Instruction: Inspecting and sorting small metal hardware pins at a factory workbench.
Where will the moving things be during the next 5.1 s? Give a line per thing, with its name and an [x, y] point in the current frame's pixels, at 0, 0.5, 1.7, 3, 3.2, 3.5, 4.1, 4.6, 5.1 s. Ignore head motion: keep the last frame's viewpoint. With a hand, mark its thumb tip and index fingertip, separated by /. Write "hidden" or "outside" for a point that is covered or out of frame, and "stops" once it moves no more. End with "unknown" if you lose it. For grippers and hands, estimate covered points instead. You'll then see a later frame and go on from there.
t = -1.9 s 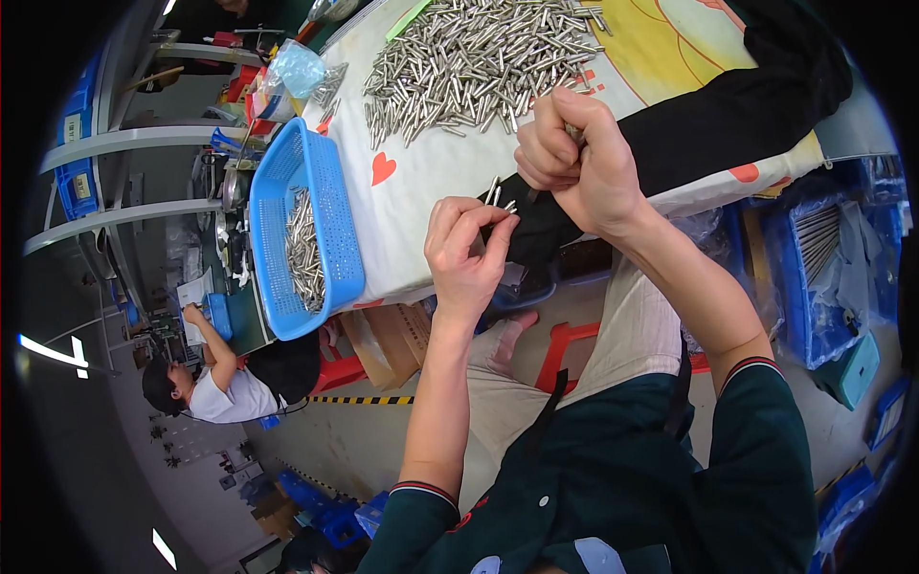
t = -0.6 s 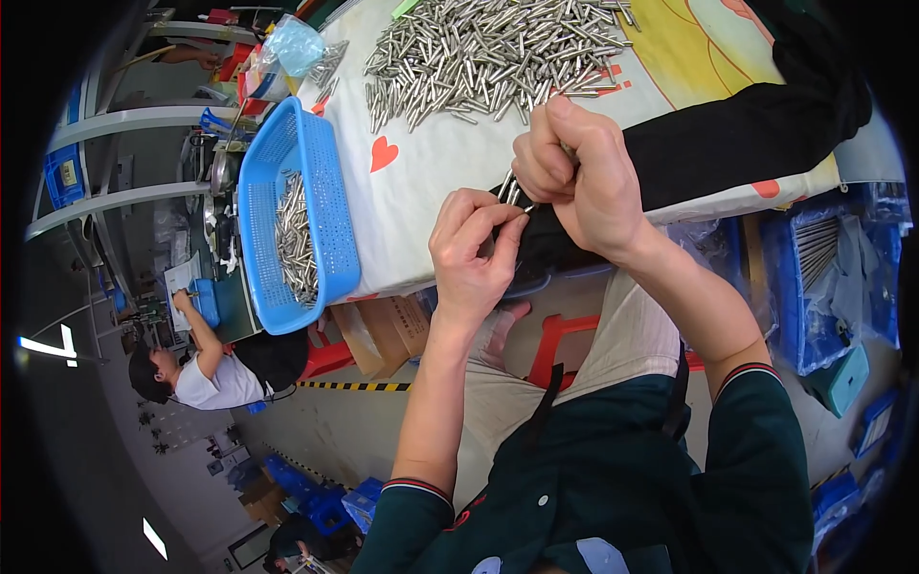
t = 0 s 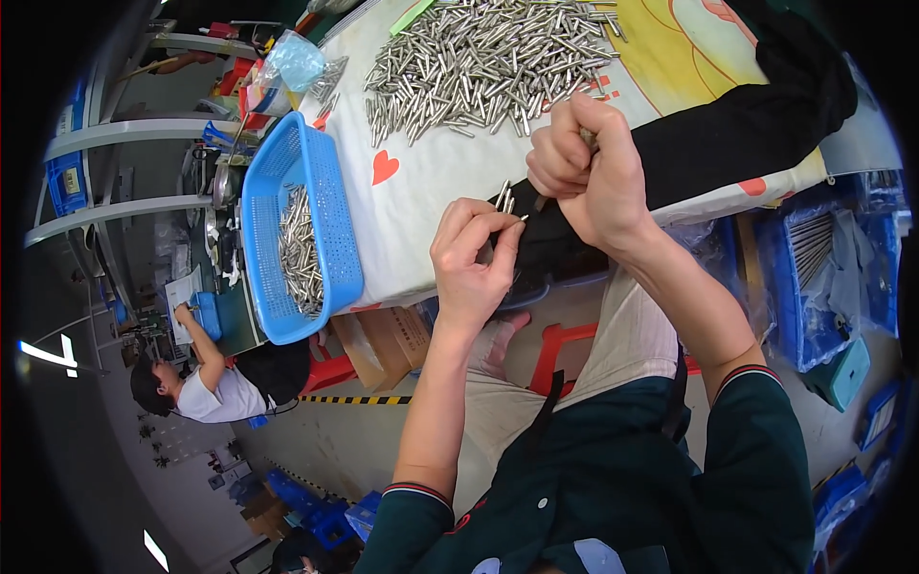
small metal snips with dark blades: [566, 169] hidden outside stops
few silver metal pins: [504, 198] [504, 198] [518, 185] [276, 205] hidden hidden hidden hidden hidden
left hand: [511, 228]/[506, 225] [509, 223]/[488, 196] [508, 204]/[504, 198] [273, 289]/[247, 282] [376, 242]/[362, 238] [451, 136]/[451, 124] [468, 131]/[474, 115] [478, 139]/[477, 121] [482, 139]/[481, 134]
right hand: [563, 100]/[580, 163] outside/[628, 30] [534, 185]/[520, 166] [302, 195]/[296, 183] [442, 86]/[445, 78] [500, 89]/[500, 85] [504, 116]/[504, 109] [524, 120]/[529, 114] [527, 111]/[530, 107]

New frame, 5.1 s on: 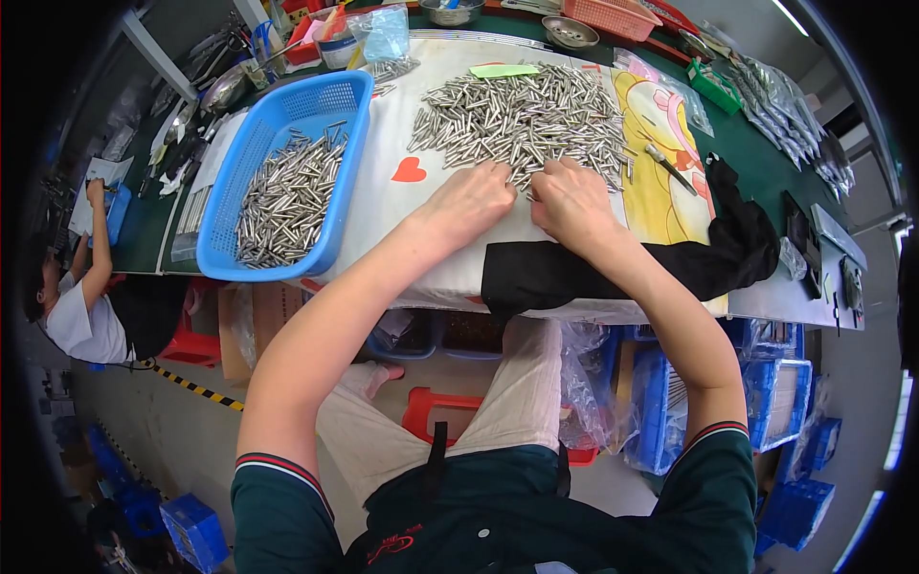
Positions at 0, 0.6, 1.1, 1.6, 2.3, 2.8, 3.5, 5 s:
bunch of silver metal pins: [523, 188] hidden hidden [501, 138] [489, 142] [494, 141] [488, 147] [492, 162]
left hand: [493, 201]/[495, 197] [491, 205]/[493, 200] [487, 207]/[492, 202] [489, 151]/[494, 144] [482, 153]/[488, 141] [481, 154]/[491, 141] [484, 155]/[490, 139] [495, 168]/[501, 149]
right hand: [539, 199]/[542, 198] [561, 179]/[565, 176] [532, 120]/[529, 105] [523, 136]/[530, 128] [494, 151]/[499, 138] [496, 149]/[500, 133] [495, 151]/[499, 141] [497, 155]/[492, 145]

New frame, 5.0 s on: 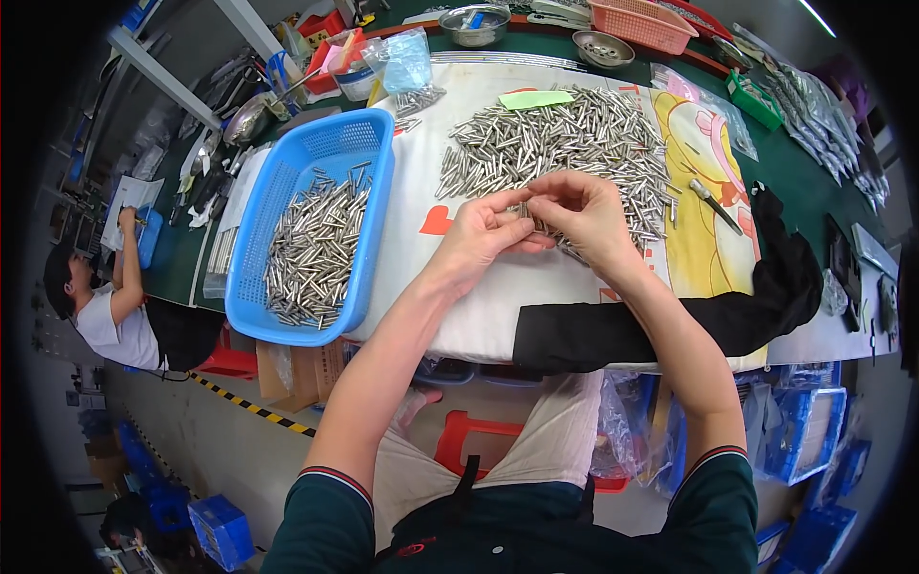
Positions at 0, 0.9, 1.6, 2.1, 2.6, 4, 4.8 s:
bunch of silver metal pins: [526, 211] [535, 223] [548, 225] [541, 223] stops
left hand: [528, 220]/[535, 194] [539, 248]/[546, 204] [540, 237]/[552, 198] [542, 235]/[559, 222] [541, 230]/[559, 224] [540, 227]/[559, 223] [539, 236]/[560, 220]
right hand: [530, 205]/[525, 192] [511, 216]/[531, 222] [523, 196]/[555, 238] [514, 223]/[550, 244] [518, 217]/[549, 246] stops

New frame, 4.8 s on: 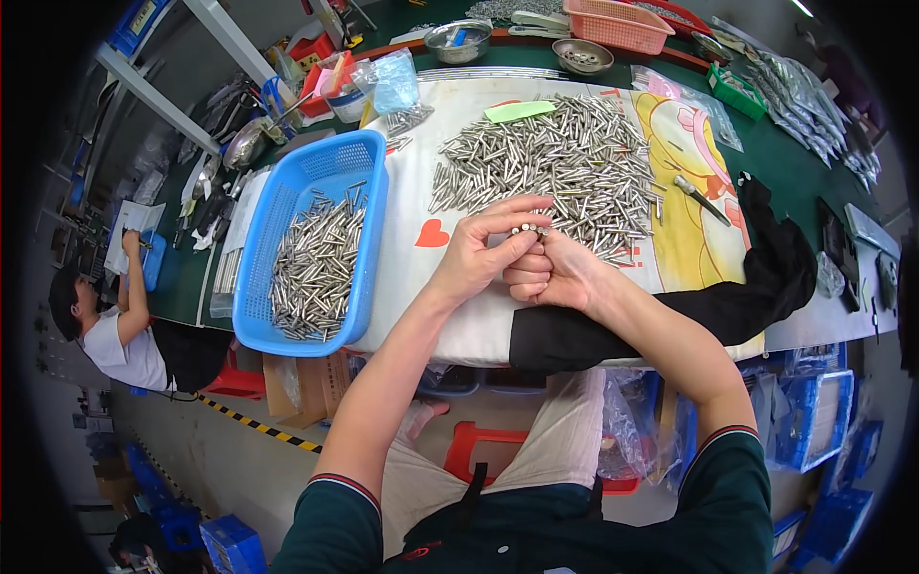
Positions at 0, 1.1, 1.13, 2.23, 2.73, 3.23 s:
bunch of silver metal pins: [527, 230] [497, 230] [466, 230] [492, 199] [502, 212] [527, 292]
small silver metal pin: hidden [481, 199] [449, 197] [491, 198] hidden hidden
left hand: [527, 241]/[545, 224] [471, 190]/[482, 181] [470, 192]/[479, 183] [494, 205]/[504, 193] [504, 218]/[512, 199] [515, 295]/[521, 284]
right hand: [506, 221]/[543, 250] [474, 169]/[484, 221] [440, 170]/[453, 217] [502, 209]/[499, 196] [510, 213]/[512, 206] [675, 183]/[678, 176]

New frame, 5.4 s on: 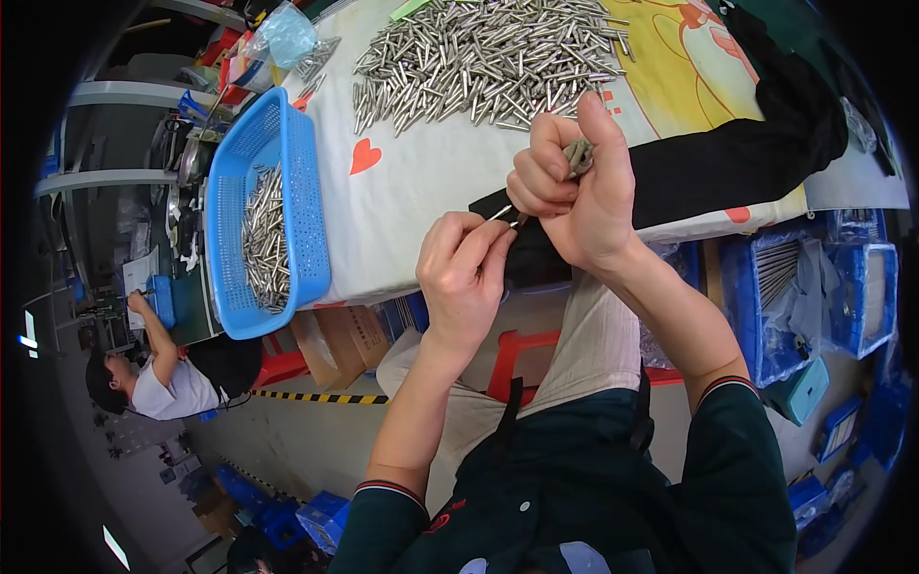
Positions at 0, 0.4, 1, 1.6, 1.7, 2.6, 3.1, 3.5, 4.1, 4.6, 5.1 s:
small metal snips with dark blades: [569, 168] [564, 166] [559, 164] [527, 202] [534, 196] [696, 34] [671, 18] stops
bunch of silver metal pins: hidden [501, 213] [502, 214] [498, 214] [497, 214] [420, 212] hidden hidden hidden hidden hidden
small silver metal pin: hidden [514, 224] [514, 223] [512, 223] [511, 223] [423, 210] hidden hidden hidden hidden hidden
bunch of silver metal pins: hidden hidden hidden hidden hidden hidden hidden [515, 133] [563, 118] [564, 121] hidden

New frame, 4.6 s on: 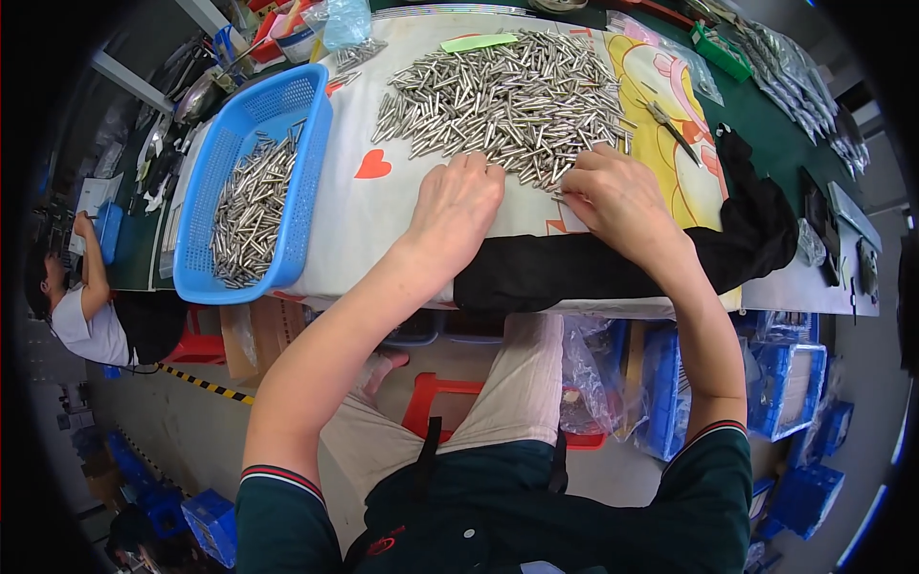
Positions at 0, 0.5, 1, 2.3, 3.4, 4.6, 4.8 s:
bunch of silver metal pins: [560, 197] hidden hidden hidden [479, 106] stops
left hand: [476, 196]/[480, 193] [452, 213]/[458, 209] [472, 169]/[472, 166] [472, 183]/[474, 176] [466, 109]/[471, 97] [466, 113]/[479, 108] [464, 114]/[483, 114]
right hand: [571, 199]/[576, 195] [574, 197]/[577, 194] [562, 201]/[564, 197] [536, 193]/[534, 190] [482, 118]/[478, 97] [479, 117]/[486, 124] [480, 116]/[489, 124]

